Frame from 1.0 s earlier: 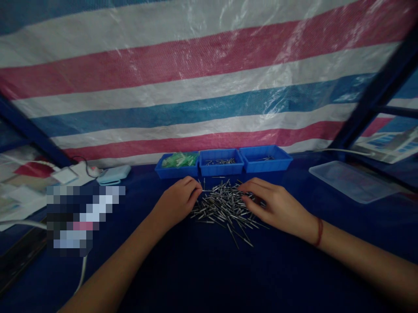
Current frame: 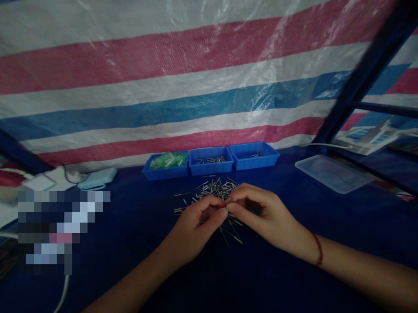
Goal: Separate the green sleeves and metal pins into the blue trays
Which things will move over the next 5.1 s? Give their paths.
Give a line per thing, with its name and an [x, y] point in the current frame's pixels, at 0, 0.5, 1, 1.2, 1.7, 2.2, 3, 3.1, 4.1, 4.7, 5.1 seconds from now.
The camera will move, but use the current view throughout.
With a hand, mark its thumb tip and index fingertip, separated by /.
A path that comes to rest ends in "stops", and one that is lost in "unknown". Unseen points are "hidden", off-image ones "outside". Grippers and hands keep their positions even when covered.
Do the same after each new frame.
metal pin: [225, 204] [226, 203] [218, 200] [219, 202] [225, 181] hidden hidden hidden hidden hidden hidden
left hand: [227, 210]/[229, 212] [227, 209]/[229, 210] [219, 205]/[222, 199] [220, 205]/[222, 201] [215, 199]/[215, 192] [194, 185]/[198, 182] [195, 192]/[196, 197] [212, 200]/[214, 207] [226, 214]/[228, 213] [220, 211]/[223, 209] [222, 211]/[224, 204]
right hand: [229, 206]/[227, 207] [230, 206]/[225, 205] [229, 204]/[221, 203] [227, 206]/[220, 207] [239, 180]/[233, 182] [247, 168]/[244, 158] [233, 193]/[226, 192] [230, 201]/[223, 200] [228, 210]/[219, 209] [230, 208]/[222, 209] [227, 211]/[219, 213]

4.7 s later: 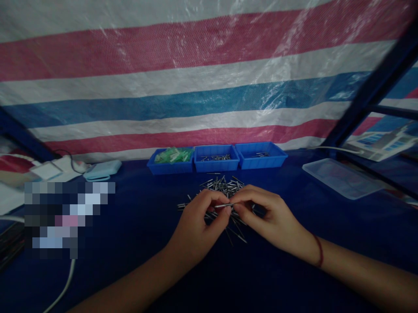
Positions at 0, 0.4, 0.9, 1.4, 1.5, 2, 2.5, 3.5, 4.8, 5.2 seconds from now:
metal pin: [223, 205] [226, 204] [263, 153] hidden hidden hidden hidden hidden hidden hidden
left hand: [227, 209]/[230, 206] [228, 208]/[231, 202] [217, 197]/[216, 178] [199, 183]/[201, 179] [202, 184]/[204, 180] [197, 183]/[198, 185] [219, 198]/[223, 200] [225, 202]/[228, 202] stops
right hand: [237, 206]/[229, 206] [234, 209]/[226, 211] [270, 152]/[269, 147] [260, 164]/[256, 161] [255, 168]/[251, 165] [245, 182]/[238, 183] [233, 206]/[228, 206] [230, 211]/[234, 224] [231, 206]/[227, 205] [239, 199]/[234, 197]

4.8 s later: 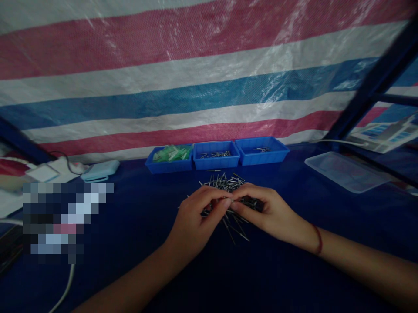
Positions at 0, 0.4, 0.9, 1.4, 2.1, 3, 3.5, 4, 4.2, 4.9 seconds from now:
metal pin: [232, 200] [234, 196] [262, 149] hidden hidden hidden hidden hidden hidden hidden
metal pin: hidden hidden hidden hidden hidden [236, 208] [228, 204] [228, 207] [226, 208] hidden
left hand: [227, 201]/[233, 199] [228, 202]/[231, 201] [213, 186]/[215, 182] [198, 203]/[200, 201] [214, 203]/[217, 203] [239, 215]/[243, 215] [234, 208]/[233, 207] [233, 210]/[231, 210] [234, 210]/[229, 211] [198, 186]/[197, 192]
right hand: [233, 204]/[228, 204] [241, 198]/[236, 195] [267, 152]/[264, 144] [252, 172]/[246, 163] [240, 197]/[231, 187] [243, 207]/[232, 209] [242, 205]/[234, 203] [237, 209]/[231, 211] [238, 207]/[232, 211] [254, 165]/[253, 170]

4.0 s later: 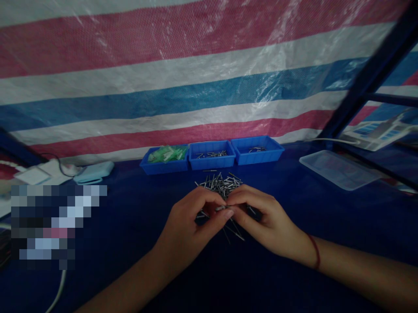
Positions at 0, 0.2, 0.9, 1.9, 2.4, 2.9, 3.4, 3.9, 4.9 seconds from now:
metal pin: hidden hidden hidden hidden [227, 196] [226, 201] [226, 201] [219, 203] hidden
left hand: [227, 210]/[224, 210] [227, 210]/[223, 211] [192, 187]/[192, 193] [201, 192]/[205, 192] [219, 202]/[224, 204] [225, 205]/[227, 205] [224, 206]/[225, 204] [220, 206]/[222, 203] [196, 182]/[199, 175]
right hand: [231, 209]/[225, 211] [232, 207]/[226, 212] [249, 164]/[248, 170] [232, 195]/[231, 200] [232, 200]/[226, 199] [231, 204]/[225, 203] [231, 206]/[226, 204] [231, 205]/[227, 205] [254, 161]/[251, 160]

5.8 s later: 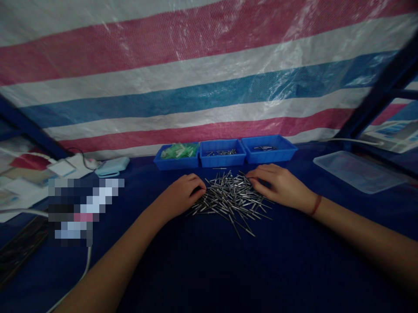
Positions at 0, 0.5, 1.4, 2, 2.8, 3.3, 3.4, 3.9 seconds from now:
metal pin: hidden hidden [238, 196] [231, 195] [259, 145] hidden hidden hidden
left hand: [205, 191]/[206, 194] [221, 191]/[224, 192] [237, 200]/[239, 198] [233, 199]/[232, 192] [230, 191]/[228, 182] [205, 182]/[212, 181] [206, 186]/[213, 184] [201, 184]/[206, 187]
right hand: [252, 182]/[245, 181] [242, 195]/[236, 191] [244, 200]/[238, 198] [244, 200]/[237, 199] [265, 145]/[263, 146] [251, 176]/[244, 175] [249, 180]/[242, 180] [248, 184]/[240, 184]

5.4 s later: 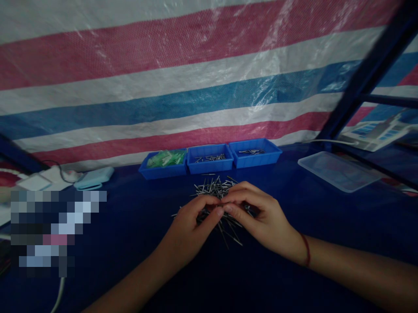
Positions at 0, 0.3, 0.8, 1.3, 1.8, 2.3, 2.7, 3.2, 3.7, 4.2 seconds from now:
metal pin: [221, 204] [215, 204] [229, 169] hidden hidden hidden hidden hidden hidden hidden
left hand: [222, 209]/[225, 209] [216, 207]/[217, 205] [213, 201]/[210, 195] [191, 188]/[196, 182] [208, 198]/[210, 186] [204, 202]/[210, 193] [205, 195]/[210, 192] [216, 202]/[219, 198] [222, 207]/[226, 202] [222, 208]/[220, 204]
right hand: [226, 206]/[221, 204] [227, 206]/[223, 203] [240, 172]/[238, 177] [255, 158]/[252, 155] [226, 192]/[220, 178] [230, 195]/[223, 190] [231, 194]/[222, 193] [224, 202]/[223, 199] [228, 202]/[225, 201] [228, 202]/[225, 202]

